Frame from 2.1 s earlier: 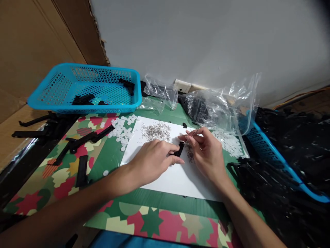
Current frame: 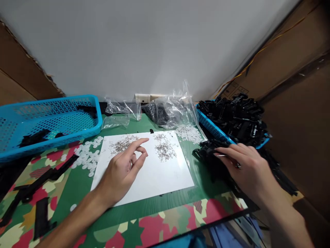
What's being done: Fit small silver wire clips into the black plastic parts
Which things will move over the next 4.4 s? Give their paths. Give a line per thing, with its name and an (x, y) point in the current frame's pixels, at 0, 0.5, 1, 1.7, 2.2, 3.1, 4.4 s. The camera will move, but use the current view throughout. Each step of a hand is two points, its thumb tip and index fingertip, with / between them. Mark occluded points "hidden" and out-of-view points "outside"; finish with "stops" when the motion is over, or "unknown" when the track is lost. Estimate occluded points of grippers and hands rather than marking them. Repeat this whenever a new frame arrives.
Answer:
long black plastic part: (64, 167) (64, 167) (64, 167) (59, 169) (58, 143) (142, 155) (146, 157)
left hand: (144, 153)/(146, 137) (107, 133)/(108, 130) (61, 166)/(57, 166) (60, 168)/(60, 168) (64, 145)/(62, 148) (149, 157)/(147, 161) (153, 164)/(150, 167)

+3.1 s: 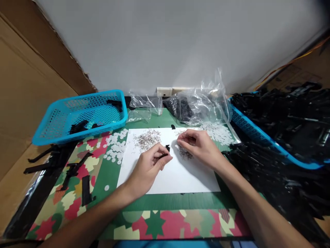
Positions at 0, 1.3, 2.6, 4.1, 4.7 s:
long black plastic part: (164, 152) (168, 154) (171, 157) (167, 150) (167, 151)
left hand: (172, 156)/(169, 159) (176, 163)/(172, 165) (174, 165)/(171, 168) (168, 151)/(166, 156) (168, 152)/(168, 154)
right hand: (178, 141)/(178, 143) (175, 147)/(174, 149) (176, 135)/(170, 140) (186, 141)/(185, 145) (185, 157)/(184, 159)

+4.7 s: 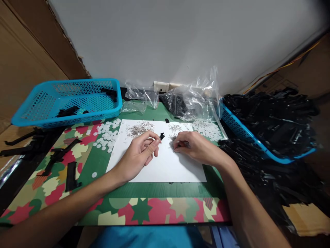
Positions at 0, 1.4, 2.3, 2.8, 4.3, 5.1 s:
long black plastic part: (160, 139) (165, 166) (166, 167) (163, 165) (157, 140) (155, 144)
thin metal pin tool: hidden (176, 153) (178, 155) (178, 160) hidden (158, 138)
left hand: (161, 140)/(160, 144) (161, 147)/(161, 151) (161, 147)/(158, 153) (160, 144)/(156, 151) (154, 144)/(153, 143) (152, 145)/(155, 146)
right hand: (176, 148)/(175, 150) (163, 152)/(163, 155) (162, 153)/(160, 154) (161, 153)/(158, 157) (169, 139)/(162, 138) (155, 128)/(159, 141)

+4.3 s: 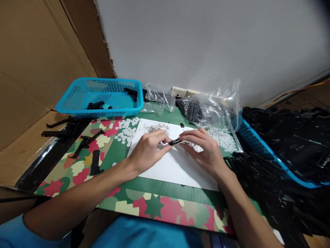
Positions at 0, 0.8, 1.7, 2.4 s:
long black plastic part: (174, 142) (170, 145) (169, 146) (168, 145)
right hand: (186, 142)/(179, 140) (177, 130)/(178, 142) (173, 129)/(176, 143) (174, 130)/(177, 143)

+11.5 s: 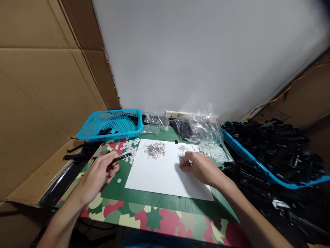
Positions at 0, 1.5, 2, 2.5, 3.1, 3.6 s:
long black plastic part: hidden (154, 166) (166, 159) (168, 156) (170, 162) (170, 165)
thin metal pin tool: (189, 163) (192, 154) (191, 149) (192, 149) (189, 153) hidden
right hand: (185, 167)/(184, 169) (178, 154)/(177, 155) (180, 153)/(179, 154) (182, 152)/(183, 154) (178, 153)/(179, 155) (175, 159)/(175, 160)

